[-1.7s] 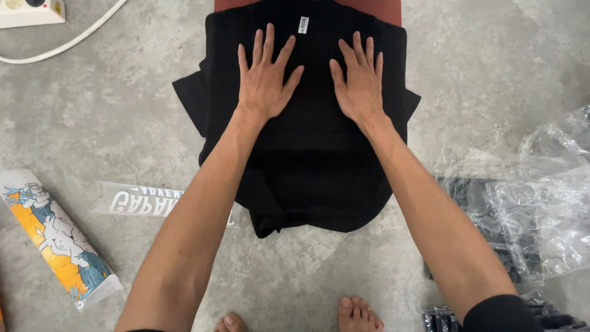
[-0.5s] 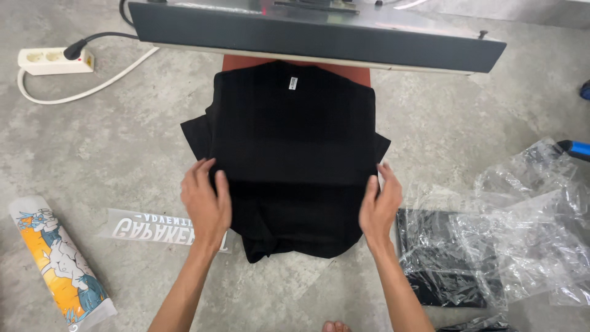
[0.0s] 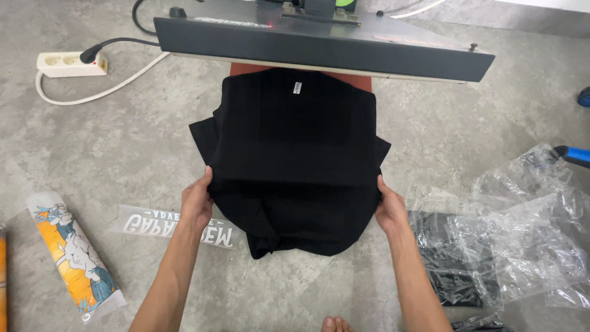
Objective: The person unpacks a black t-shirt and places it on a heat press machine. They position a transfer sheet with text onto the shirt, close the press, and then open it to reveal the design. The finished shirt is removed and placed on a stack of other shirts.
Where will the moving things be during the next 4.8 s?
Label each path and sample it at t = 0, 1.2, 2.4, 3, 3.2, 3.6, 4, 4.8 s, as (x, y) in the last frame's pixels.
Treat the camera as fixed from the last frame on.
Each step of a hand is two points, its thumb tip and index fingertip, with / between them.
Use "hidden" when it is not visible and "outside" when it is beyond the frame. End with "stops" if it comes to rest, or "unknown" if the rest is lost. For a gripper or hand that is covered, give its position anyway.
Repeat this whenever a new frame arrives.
GAPAKEREM text transfer sheet: (173, 227) (254, 230) (305, 187) (300, 164) (301, 162) stops
left hand: (213, 171)/(217, 178) (255, 237)/(259, 227) (253, 200)/(253, 187) (253, 172)/(251, 168) (270, 188)/(258, 167) (273, 193)/(257, 162) (272, 197)/(258, 162) (273, 198)/(261, 164)
right hand: (379, 181)/(372, 183) (322, 252)/(284, 245) (359, 184)/(372, 171) (350, 172)/(348, 172) (342, 182)/(347, 170) (326, 198)/(337, 174) (325, 200)/(335, 173) (323, 201)/(330, 174)

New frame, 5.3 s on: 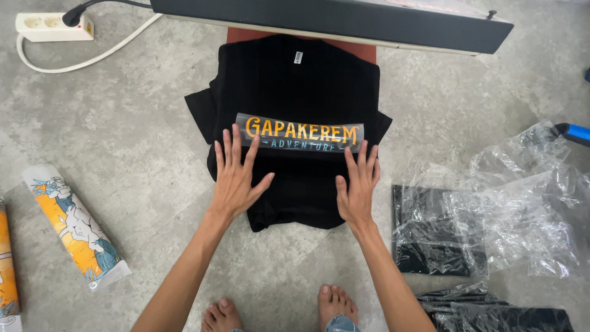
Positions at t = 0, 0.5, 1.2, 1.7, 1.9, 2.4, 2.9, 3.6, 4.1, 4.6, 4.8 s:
black heat press lid with lever handle: (332, 12) (332, 12) outside outside (319, 1) (302, 77) (301, 76) (300, 78) (296, 78) (333, 36) (333, 7)
left hand: (276, 178)/(260, 139) (332, 97)/(334, 53) unknown
right hand: (338, 180)/(345, 153) (392, 67)/(382, 56) unknown

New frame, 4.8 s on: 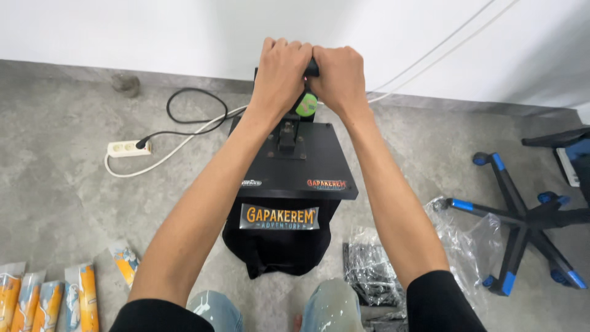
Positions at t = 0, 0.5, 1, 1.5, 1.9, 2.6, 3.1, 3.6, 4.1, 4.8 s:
left hand: (290, 74)/(302, 73) (294, 45)/(301, 42) (266, 213)/(269, 213) (257, 255)/(255, 236) (258, 252)/(256, 235) (253, 225)/(246, 212) (253, 222)/(244, 213) (255, 225)/(247, 215) (245, 225)/(243, 221) (235, 191)/(234, 185)
right hand: (319, 84)/(321, 77) (308, 55)/(316, 54) (311, 204)/(314, 200) (293, 246)/(299, 233) (293, 245)/(299, 230) (306, 230)/(314, 220) (312, 228)/(322, 221) (313, 228)/(321, 221) (313, 230)/(317, 223) (331, 194)/(334, 188)

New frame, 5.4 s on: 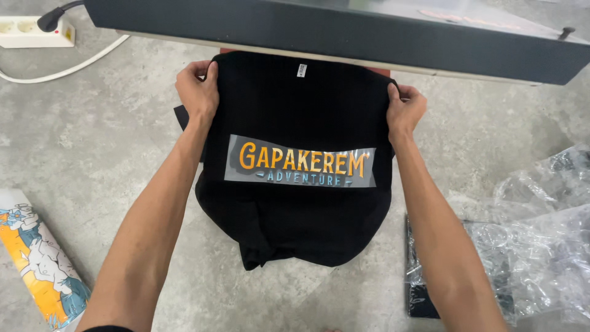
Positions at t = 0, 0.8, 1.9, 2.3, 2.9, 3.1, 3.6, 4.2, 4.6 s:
black t-shirt: (297, 159) (299, 148) (293, 157) (293, 153) (295, 152) (293, 152) (300, 183) stops
GAPAKEREM text transfer sheet: (301, 163) (301, 163) (301, 163) (301, 163) (301, 163) (301, 163) (297, 150) (303, 145) (303, 145)
black heat press lid with lever handle: (332, 26) (332, 26) (332, 26) (332, 26) (332, 26) (332, 26) (332, 26) (332, 26) outside
left hand: (215, 60)/(216, 64) (219, 38)/(220, 53) (236, 199)/(221, 167) (198, 176)/(206, 181) (199, 164)/(206, 163) (198, 166)/(199, 167) (244, 195)/(235, 164) (318, 110)/(353, 14) unknown
right hand: (392, 83)/(394, 87) (398, 55)/(400, 52) (360, 197)/(373, 171) (391, 184)/(383, 185) (392, 180)/(382, 183) (392, 179)/(385, 183) (340, 194)/(349, 168) unknown

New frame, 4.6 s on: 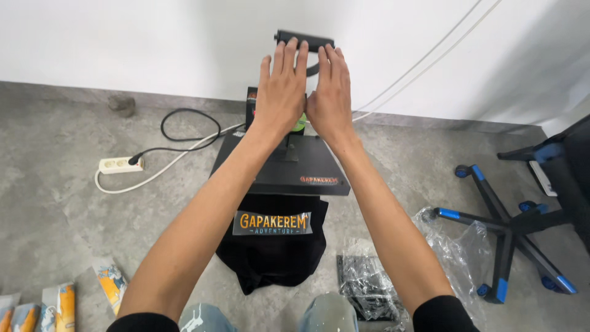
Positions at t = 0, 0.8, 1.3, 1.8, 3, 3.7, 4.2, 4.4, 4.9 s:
black heat press lid with lever handle: (286, 164) (284, 158) (273, 181) (273, 190) stops
left hand: (299, 86)/(305, 52) (307, 75)/(289, 77) (283, 218)/(277, 221) (276, 249)/(274, 253) (274, 252)/(274, 253) stops
right hand: (319, 99)/(322, 58) (306, 84)/(314, 89) (293, 221)/(302, 223) (279, 252)/(288, 254) stops

